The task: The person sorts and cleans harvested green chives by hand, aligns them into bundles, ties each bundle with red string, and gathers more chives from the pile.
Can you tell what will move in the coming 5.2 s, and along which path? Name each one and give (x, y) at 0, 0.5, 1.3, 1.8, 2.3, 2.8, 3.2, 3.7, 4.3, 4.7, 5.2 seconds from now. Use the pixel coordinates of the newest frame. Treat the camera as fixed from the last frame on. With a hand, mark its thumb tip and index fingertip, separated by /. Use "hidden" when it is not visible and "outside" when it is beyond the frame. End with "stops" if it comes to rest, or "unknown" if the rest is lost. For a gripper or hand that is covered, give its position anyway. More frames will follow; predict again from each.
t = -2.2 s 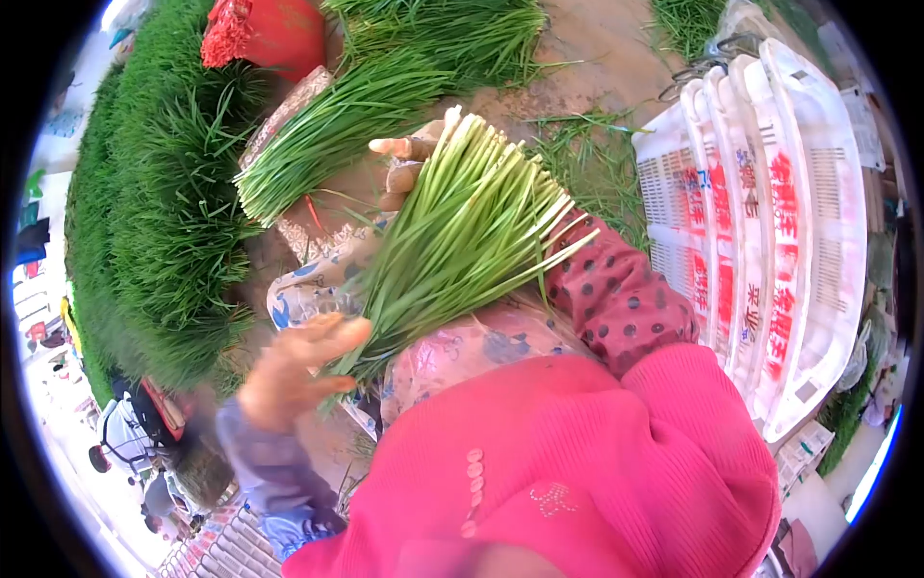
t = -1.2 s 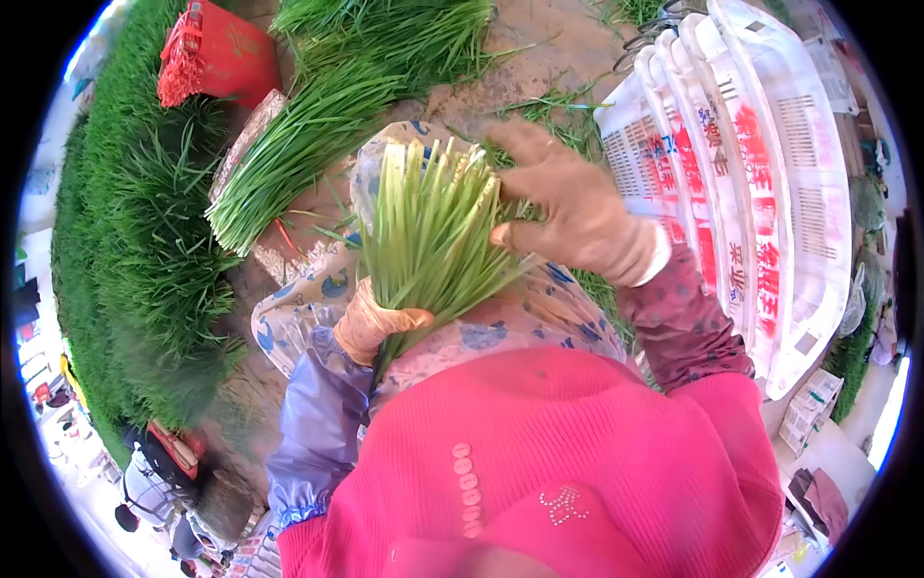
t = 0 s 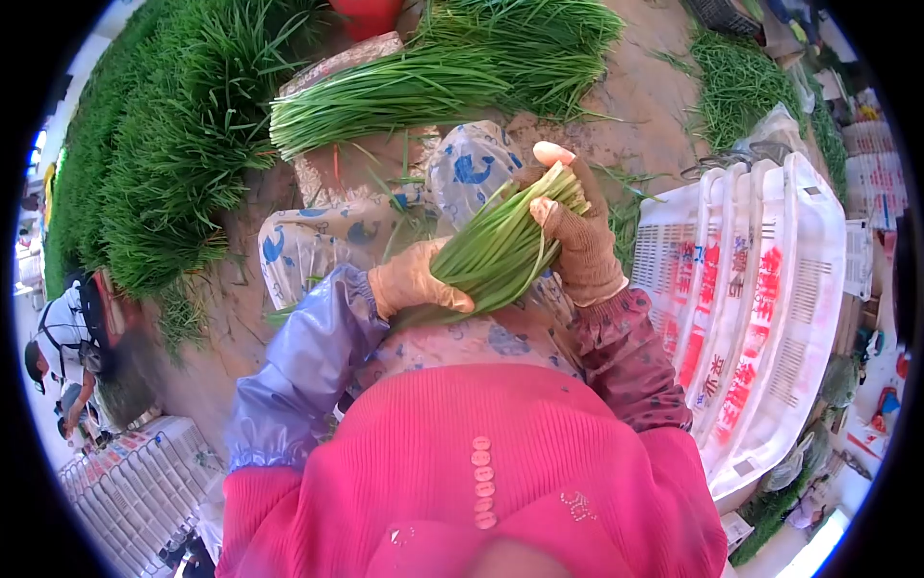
handful of trimmed green chives: (498, 246) (494, 245) (519, 221) (733, 131) (590, 231) (582, 205) (577, 209) (573, 207) (521, 138) (513, 149) (529, 141)
left hand: (473, 312)/(499, 249) (474, 224)/(481, 198) (464, 188)/(483, 176) (552, 240)/(581, 204) (326, 80)/(332, 72) (331, 96)/(331, 97) (342, 96)/(342, 94) (342, 89)/(341, 85) (502, 132)/(506, 110) (483, 155)/(501, 78) (448, 176)/(434, 147)
right hand: (538, 203)/(538, 147) (548, 210)/(546, 132) (608, 131)/(602, 110) (775, 76)/(784, 53) (610, 197)/(615, 178) (599, 177)/(602, 162) (596, 182)/(599, 166) (592, 180)/(594, 164) (519, 118)/(525, 103) (506, 129)/(513, 110) (544, 101)/(551, 88)

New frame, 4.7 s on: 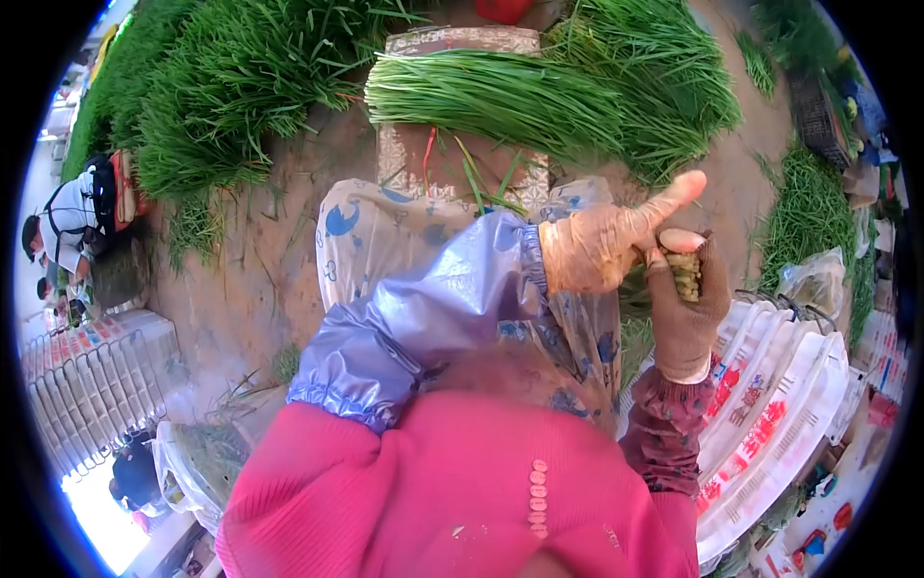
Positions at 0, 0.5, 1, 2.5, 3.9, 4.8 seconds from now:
handful of trimmed green chives: (657, 277) (664, 261) (753, 207) (417, 36) (452, 73) hidden
left hand: (621, 257)/(676, 195) (541, 215)/(538, 177) (551, 177)/(575, 99) outside (372, 66)/(361, 64) (423, 104)/(443, 57)
right hand: (659, 252)/(676, 240) (695, 231)/(707, 222) (840, 185)/(851, 166) (648, 258)/(660, 206) (448, 95)/(440, 54) (471, 81)/(481, 60)

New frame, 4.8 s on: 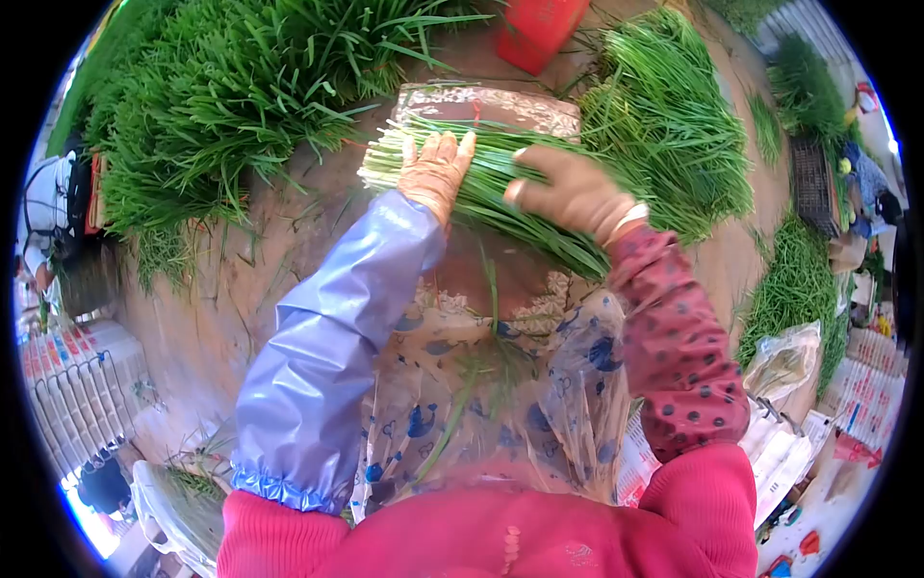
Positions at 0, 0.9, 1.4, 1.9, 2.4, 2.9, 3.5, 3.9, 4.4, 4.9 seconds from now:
large bundle of aligned chives: (505, 181) (491, 172) (484, 170) (507, 166) (503, 183) stops
red string: (476, 116) hidden hidden (474, 125) (468, 125) (446, 236) (445, 266) (454, 158) (454, 165) (453, 170)
left hand: (440, 188)/(472, 132) (481, 162)/(480, 130) (487, 162)/(483, 131) (481, 166)/(473, 134) (370, 260)/(401, 251) (423, 281)/(452, 277) (426, 253)/(435, 246) (450, 179)/(457, 195) (471, 150)/(469, 163) (474, 143)/(473, 154)
right hand: (514, 193)/(523, 156) (482, 111)/(483, 112) (473, 120)/(481, 111) (476, 125)/(476, 124) (468, 124)/(475, 123) (469, 122)/(474, 122) (473, 122)/(474, 121) (472, 126)/(478, 127) (472, 132)/(468, 126) (471, 147)/(466, 138)

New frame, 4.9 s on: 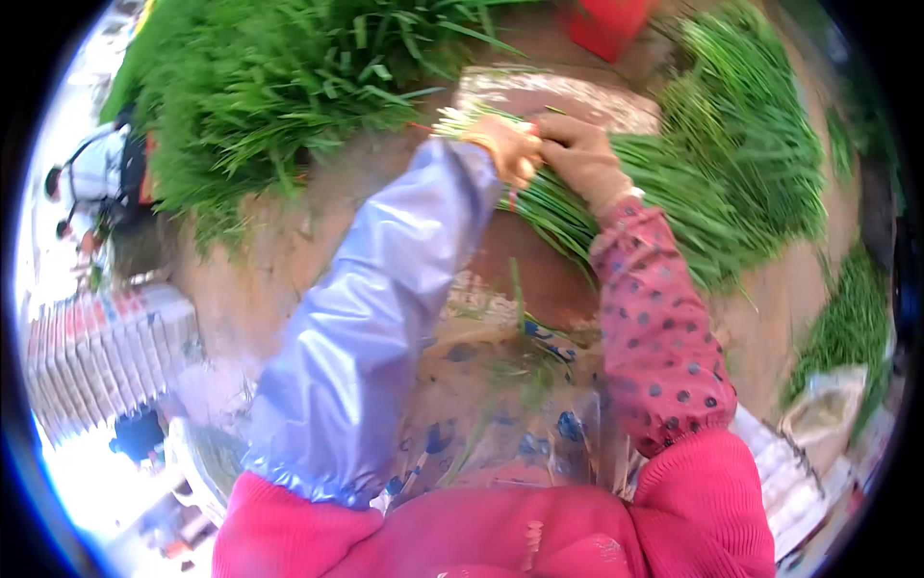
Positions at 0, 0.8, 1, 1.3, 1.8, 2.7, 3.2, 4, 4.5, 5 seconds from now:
large bundle of aligned chives: (585, 185) (585, 185) (585, 185) (557, 180) (574, 184) (627, 136) (601, 202) (554, 200) (563, 190) (566, 199)
red string: (520, 166) (551, 135) (542, 143) (544, 147) (550, 159) hidden hidden (496, 199) (501, 224) (509, 227)
left hand: (545, 137)/(542, 149) (554, 146)/(540, 106) (555, 173)/(552, 143) (546, 180)/(546, 173) (546, 163)/(542, 163) (542, 194)/(552, 193) (509, 192)/(512, 186) (521, 234)/(483, 148) (502, 210)/(490, 164) (433, 258)/(411, 158)
right hand: (541, 143)/(536, 132) (562, 126)/(557, 118) (534, 137)/(529, 116) (545, 106)/(544, 109) (648, 240)/(635, 153) (485, 277)/(480, 264) (790, 262)/(793, 173) (510, 176)/(502, 183) (504, 263)/(499, 261) (547, 295)/(542, 292)

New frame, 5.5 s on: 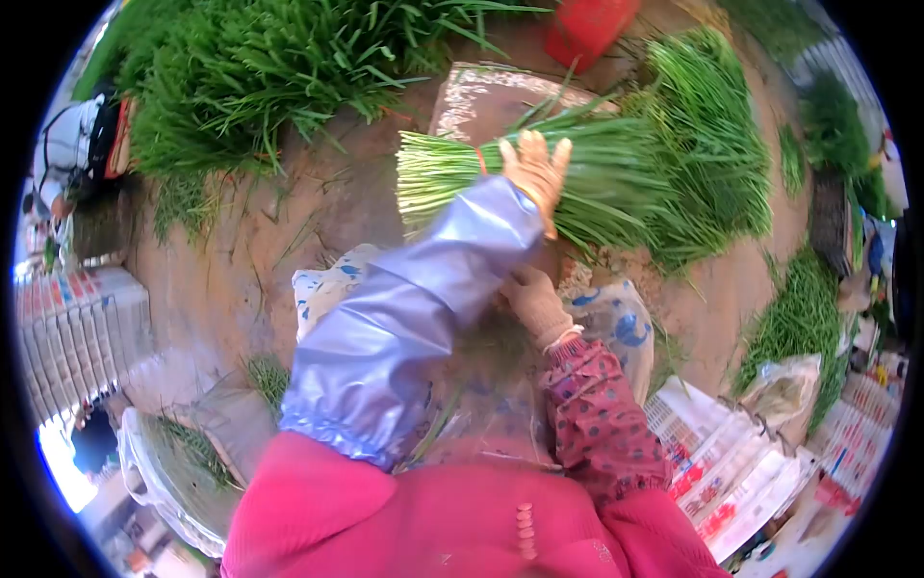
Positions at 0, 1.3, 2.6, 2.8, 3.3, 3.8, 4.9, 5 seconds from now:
large bundle of aligned chives: (534, 181) (538, 179) (260, 117) (255, 119) (257, 107) hidden hidden hidden
bunch of unsorted green chives: hidden hidden hidden hidden (679, 207) (679, 207) (669, 214) (667, 225)
left hand: (549, 233)/(563, 140) (543, 199)/(554, 134) (260, 152)/(264, 144) (256, 143)/(242, 137) (196, 103)/(186, 86) (392, 7)/outside (473, 255)/(516, 164) (474, 254)/(519, 164)
right hand: (496, 276)/(493, 278) (548, 235)/(538, 221) (290, 183)/(299, 148) (421, 211)/(428, 184) (587, 285)/(602, 256) (705, 342)/(704, 333) (713, 236)/(711, 246) (707, 248)/(702, 260)

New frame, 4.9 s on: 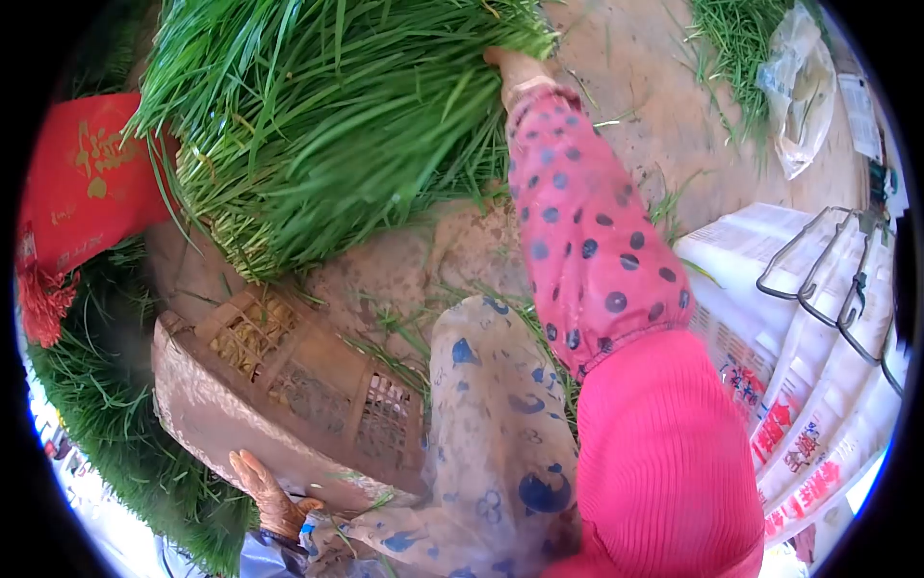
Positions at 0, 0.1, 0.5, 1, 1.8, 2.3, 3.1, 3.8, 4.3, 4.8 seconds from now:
bunch of unsorted green chives: (419, 123) (430, 145) (485, 181) (517, 196) (547, 235) (552, 215) (557, 250) (507, 233) (476, 234) (465, 236)
left hand: (322, 512)/(242, 453) (322, 510)/(242, 451) (318, 485)/(253, 417) (530, 252)/(530, 147) (570, 209)/(584, 140) (515, 145)/(517, 169) (578, 222)/(578, 157) (554, 263)/(539, 181) (507, 239)/(509, 164) (475, 223)/(479, 159)
right hand: (505, 47)/(528, 51) (521, 75)/(542, 83) (541, 185)/(549, 163) (541, 239)/(544, 190) (590, 210)/(582, 200) (591, 184)/(576, 178) (581, 235)/(576, 200) (518, 224)/(545, 162) (612, 173)/(594, 149) (619, 177)/(608, 167)

